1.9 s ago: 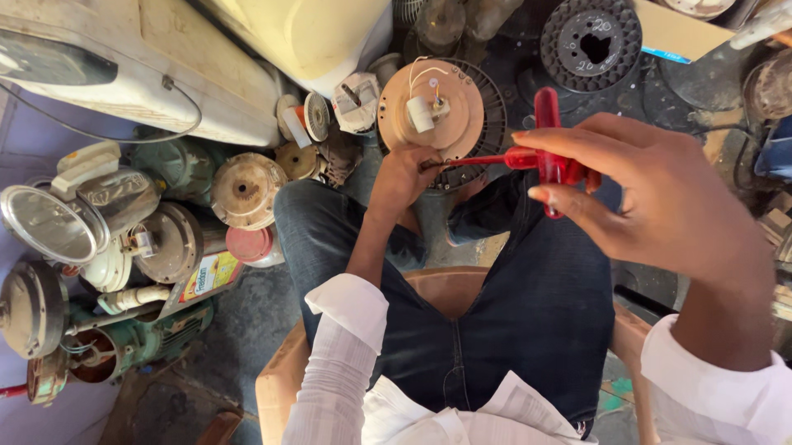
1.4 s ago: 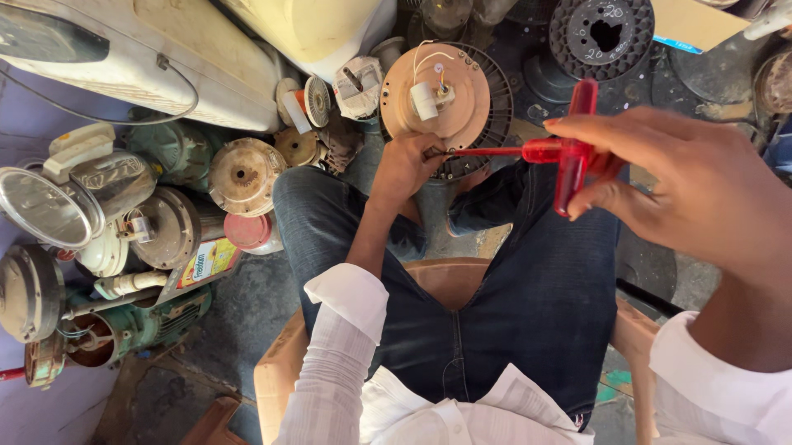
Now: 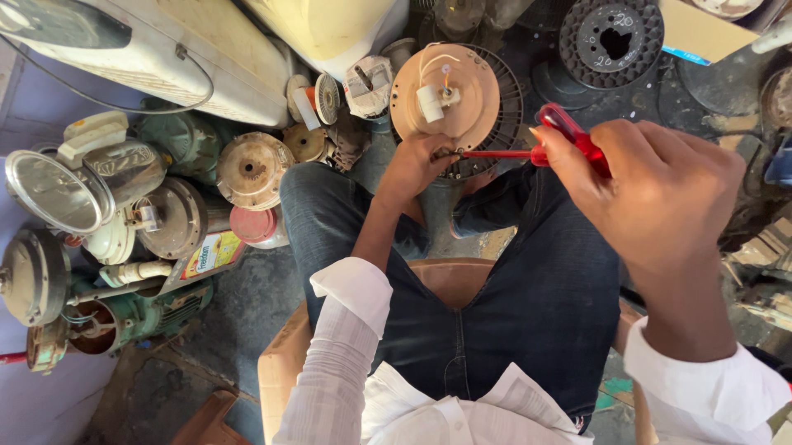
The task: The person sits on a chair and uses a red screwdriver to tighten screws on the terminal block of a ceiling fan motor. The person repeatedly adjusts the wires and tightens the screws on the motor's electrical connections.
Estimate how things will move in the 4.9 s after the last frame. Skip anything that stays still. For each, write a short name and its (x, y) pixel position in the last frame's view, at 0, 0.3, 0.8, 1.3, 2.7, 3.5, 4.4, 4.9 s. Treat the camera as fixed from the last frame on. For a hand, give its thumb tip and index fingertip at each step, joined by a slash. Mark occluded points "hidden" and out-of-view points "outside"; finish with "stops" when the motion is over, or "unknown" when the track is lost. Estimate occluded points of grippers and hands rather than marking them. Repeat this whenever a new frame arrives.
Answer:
red T-handle screwdriver: (540, 156) (545, 158) (568, 139) hidden (535, 105) outside (575, 157) (575, 157)
copper-colored ceiling fan motor with white capacitor: (444, 98) (444, 98) (447, 97) (454, 97) (451, 99) (460, 93) stops
left hand: (455, 161)/(450, 147) (455, 159)/(454, 145) (410, 125)/(398, 101) (425, 124)/(394, 93) (408, 108)/(396, 90) (432, 112)/(426, 106) (440, 107)/(438, 105) (441, 106)/(438, 106)
right hand: (545, 139)/(601, 161) (543, 142)/(581, 107) (593, 115)/(618, 90) unknown

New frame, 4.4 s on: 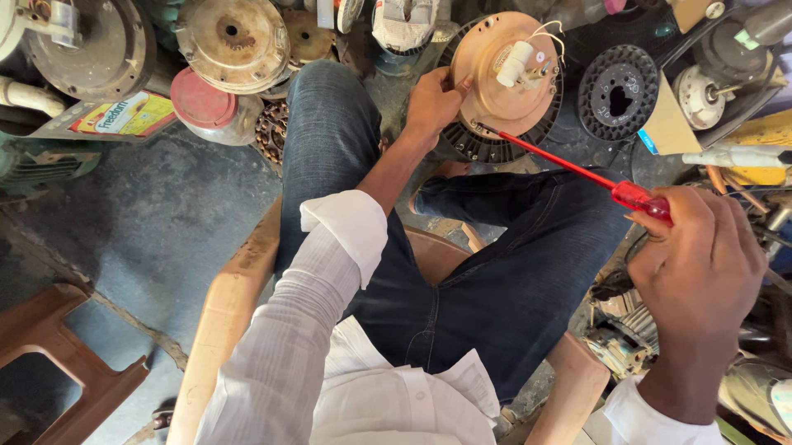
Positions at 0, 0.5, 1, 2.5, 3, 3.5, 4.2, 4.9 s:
red T-handle screwdriver: (619, 190) (620, 191) (606, 185) (596, 171) (582, 176) (598, 159) (609, 166) (695, 156)
right hand: (672, 217)/(676, 201) (670, 218)/(676, 203) (638, 195)/(654, 165) (617, 160)/(636, 122) (627, 108)/(599, 138) (700, 53)/(648, 112) (750, 81)/(689, 120) (774, 151)/(722, 172)

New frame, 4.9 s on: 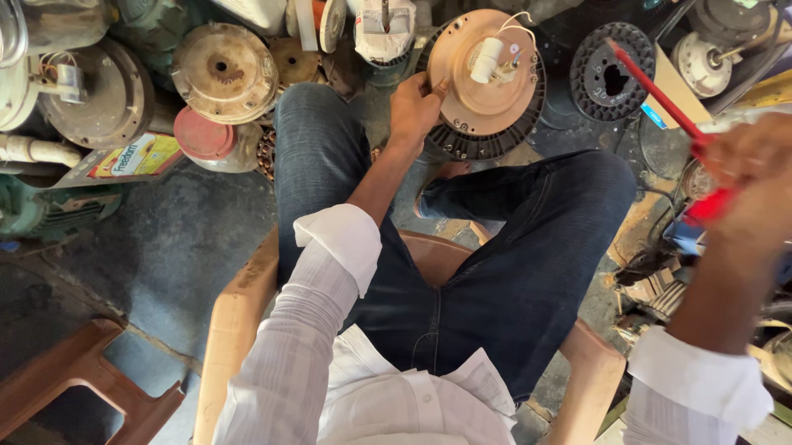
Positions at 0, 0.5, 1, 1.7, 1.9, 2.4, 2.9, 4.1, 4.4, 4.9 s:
red T-handle screwdriver: (687, 126) (615, 112) (611, 113) (572, 115) (565, 114) (551, 110) (546, 112) (561, 108) stops
copper-colored ceiling fan motor with white capacitor: (483, 70) (480, 73) (476, 73) stops
left hand: (447, 80)/(443, 80) (444, 80)/(438, 81) (436, 80)/(429, 79) (435, 85)/(426, 87) (436, 85)/(427, 88) (432, 85)/(423, 86) stops
right hand: (767, 111)/(717, 139) (734, 103)/(708, 101) (663, 87)/(641, 96) (567, 107)/(576, 116) (555, 113)/(563, 119) (537, 121)/(543, 128) (528, 125)/(527, 112) (539, 104)/(546, 101) (484, 151)/(486, 148) (479, 158)/(481, 155)

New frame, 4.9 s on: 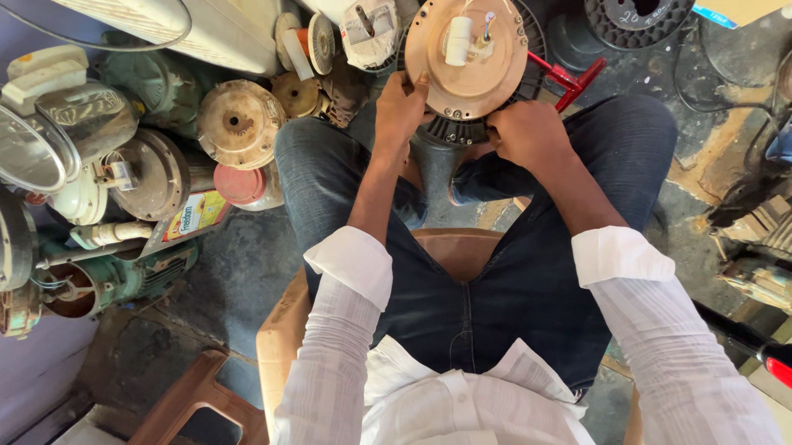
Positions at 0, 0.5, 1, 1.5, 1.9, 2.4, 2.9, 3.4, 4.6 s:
left hand: (425, 73)/(419, 78) (426, 70)/(421, 74) (426, 72)/(419, 75) (428, 71)/(423, 74) (429, 70)/(424, 75) (451, 108)/(447, 88) (463, 125)/(462, 108) (467, 118)/(464, 105) (463, 123)/(461, 104)
right hand: (496, 136)/(499, 132) (494, 122)/(497, 110) (479, 115)/(478, 102) (477, 119)/(473, 108) (478, 117)/(474, 106) (477, 119)/(473, 106) (484, 116)/(473, 101) (477, 114)/(472, 103) (474, 114)/(469, 95)

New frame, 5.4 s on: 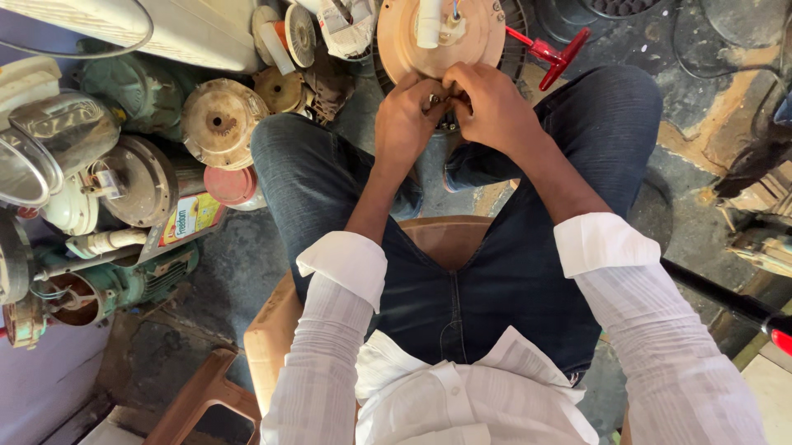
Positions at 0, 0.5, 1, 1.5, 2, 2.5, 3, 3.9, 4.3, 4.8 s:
red T-handle screwdriver: (536, 47) (536, 47) (536, 47) (542, 43) outside (647, 4) (690, 47) (552, 109) (564, 106) (531, 116)
right hand: (459, 105)/(451, 85) (459, 102)/(452, 81) (542, 24)/(554, 11) (561, 39)/(568, 21) outside unknown

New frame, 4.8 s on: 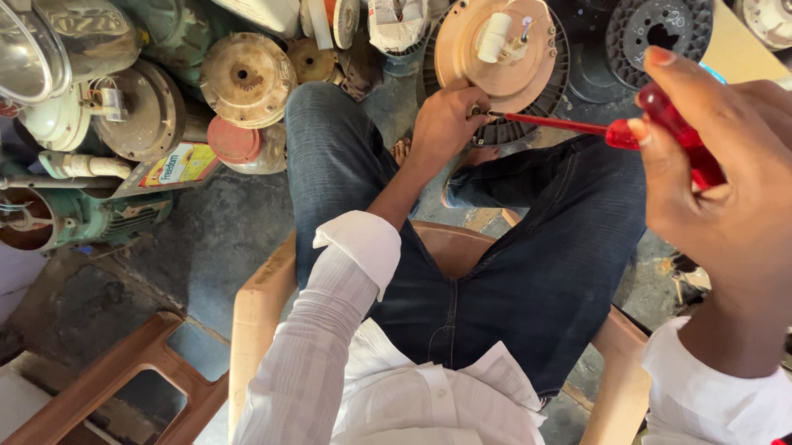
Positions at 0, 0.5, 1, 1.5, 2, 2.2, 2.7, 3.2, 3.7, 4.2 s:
red T-handle screwdriver: (613, 132) (605, 133) (593, 114) (590, 139) (602, 125) (596, 134) (584, 131) (580, 144) (568, 140) (586, 149)
right hand: (655, 126)/(670, 86) (699, 137)/(702, 35) (623, 129)/(683, 102) (647, 133)/(638, 92) (637, 144)/(698, 102) (624, 133)/(671, 76) (617, 168)/(644, 86) (592, 161)/(625, 97) (588, 188)/(618, 112) (596, 152)/(631, 89)

